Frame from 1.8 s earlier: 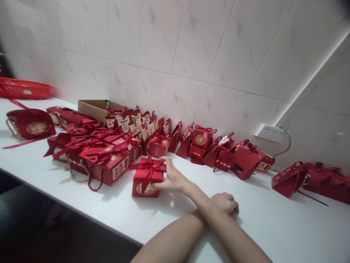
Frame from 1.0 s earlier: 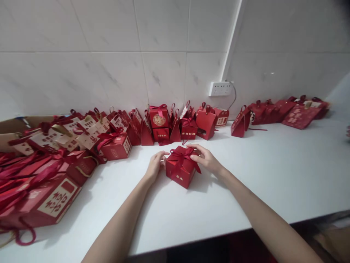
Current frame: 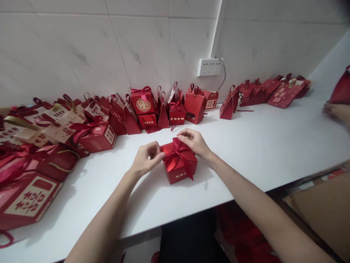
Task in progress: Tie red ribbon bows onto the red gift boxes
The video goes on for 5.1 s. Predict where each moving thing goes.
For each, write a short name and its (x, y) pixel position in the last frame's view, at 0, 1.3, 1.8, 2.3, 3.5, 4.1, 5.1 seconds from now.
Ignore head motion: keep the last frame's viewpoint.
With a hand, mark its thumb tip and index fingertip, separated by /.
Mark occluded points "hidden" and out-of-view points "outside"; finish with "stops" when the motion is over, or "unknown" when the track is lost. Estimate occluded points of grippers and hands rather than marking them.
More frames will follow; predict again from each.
red square gift box with ribbon: (179, 162) (170, 158) (170, 159) (169, 158) (168, 156) (171, 156) (176, 158)
left hand: (167, 153)/(158, 156) (162, 142)/(158, 147) (159, 141)/(161, 146) (160, 138)/(160, 138) (154, 142)/(154, 142) (165, 145)/(155, 149) (164, 152)/(158, 161)
right hand: (178, 136)/(177, 137) (181, 147)/(184, 151) (181, 146)/(185, 149) (180, 146)/(185, 149) (178, 148)/(184, 149) (175, 148)/(187, 150) (184, 136)/(190, 143)

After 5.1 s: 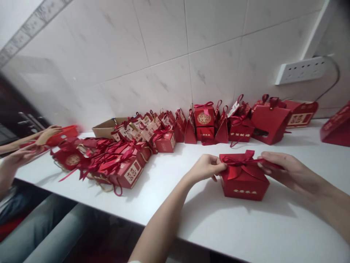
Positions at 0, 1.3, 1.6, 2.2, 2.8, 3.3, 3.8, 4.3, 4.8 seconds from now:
red square gift box with ribbon: (244, 177) (240, 176) (237, 175) (239, 175) (235, 171) (240, 185) (256, 225) (256, 231) (253, 245)
left hand: (229, 166)/(222, 173) (173, 139)/(171, 143) (174, 138)/(173, 142) (234, 106)/(239, 90) (195, 120)/(196, 119) (231, 167)/(221, 168) (241, 200)/(228, 208) (236, 204)/(223, 213) (225, 220)/(211, 223)
right hand: (259, 154)/(268, 164) outside outside (255, 89)/(247, 97) (276, 136)/(290, 155) unknown

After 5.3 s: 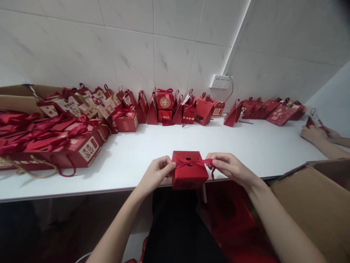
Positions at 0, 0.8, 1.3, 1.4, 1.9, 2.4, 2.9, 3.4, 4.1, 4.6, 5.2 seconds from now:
red square gift box with ribbon: (189, 170) (191, 174) (195, 175) (194, 174) (194, 172) (191, 172) (191, 172) (192, 172) (192, 170) stops
left hand: (178, 162)/(171, 170) (176, 169)/(177, 168) (189, 154)/(180, 160) (187, 153)/(179, 158) (188, 153)/(183, 158) (188, 147)/(186, 149) (191, 159)/(189, 163) (189, 154)/(191, 163) (186, 153)/(192, 159) (184, 152)/(190, 161) (177, 160)/(179, 161)
right hand: (210, 161)/(212, 169) (195, 157)/(187, 158) (192, 155)/(188, 155) (193, 155)/(187, 156) (191, 154)/(191, 150) (191, 154)/(196, 155) (192, 155)/(195, 156) (194, 156)/(194, 156) (194, 158)/(192, 159) (196, 157)/(195, 161) (201, 162)/(201, 166)

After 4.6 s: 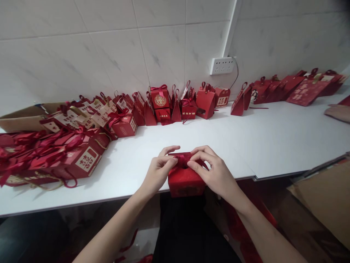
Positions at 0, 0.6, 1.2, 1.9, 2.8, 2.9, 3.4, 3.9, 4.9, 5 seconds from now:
red square gift box with ribbon: (185, 176) (186, 175) (185, 175) (186, 176) (184, 180) (184, 181) (189, 184) (186, 183) (183, 168) (183, 169)
left hand: (176, 157)/(184, 166) (168, 167)/(172, 167) (173, 167)/(173, 176) (169, 165)/(165, 179) (172, 167)/(165, 172) (171, 166)/(167, 168) (183, 170)/(183, 169) (185, 170)/(180, 166) (182, 160)/(178, 151) (182, 161)/(178, 151)
right hand: (189, 161)/(189, 166) (195, 167)/(197, 171) (194, 170)/(200, 175) (200, 164)/(200, 167) (176, 147)/(179, 152) (187, 147)/(192, 154) (203, 174)/(211, 180) (202, 186)/(210, 194) (168, 193)/(170, 205) (169, 195)/(172, 206)

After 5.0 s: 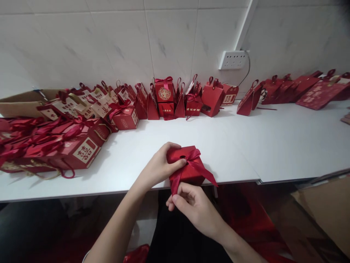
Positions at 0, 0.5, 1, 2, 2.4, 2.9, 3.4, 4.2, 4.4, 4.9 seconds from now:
left hand: (185, 159)/(181, 149) (183, 160)/(181, 150) (184, 159)/(181, 149) (174, 151)/(168, 160) (171, 155)/(167, 166) (170, 160)/(167, 172) (170, 161)/(166, 174) (172, 159)/(169, 163) (182, 162)/(171, 150) (190, 160)/(176, 153)
right hand: (170, 194)/(172, 206) (172, 202)/(173, 215) (207, 172)/(208, 192) (196, 147)/(207, 162) (195, 151)/(203, 163) (202, 157)/(206, 167) (219, 152)/(213, 153) (185, 183)/(177, 182) (185, 188)/(176, 184) (189, 191)/(179, 193)

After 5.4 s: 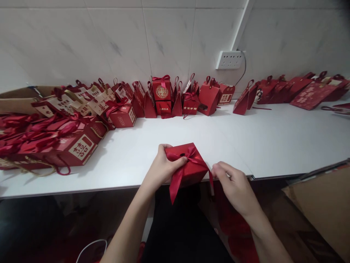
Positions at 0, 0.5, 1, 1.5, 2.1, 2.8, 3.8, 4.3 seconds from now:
red square gift box with ribbon: (185, 164) (186, 164) (185, 163) (186, 164) (185, 168) (185, 168) (187, 155) (190, 155)
left hand: (187, 156)/(174, 150) (187, 156)/(174, 150) (183, 152)/(169, 145) (174, 151)/(169, 156) (171, 156)/(168, 164) (170, 155)/(164, 155) (182, 214)/(189, 210) outside/(189, 259)
right hand: (214, 165)/(216, 180) (210, 163)/(215, 176) (228, 155)/(221, 164) (187, 144)/(196, 154) (197, 151)/(201, 161) (216, 154)/(201, 153) (188, 165)/(197, 143) (190, 164)/(203, 142)

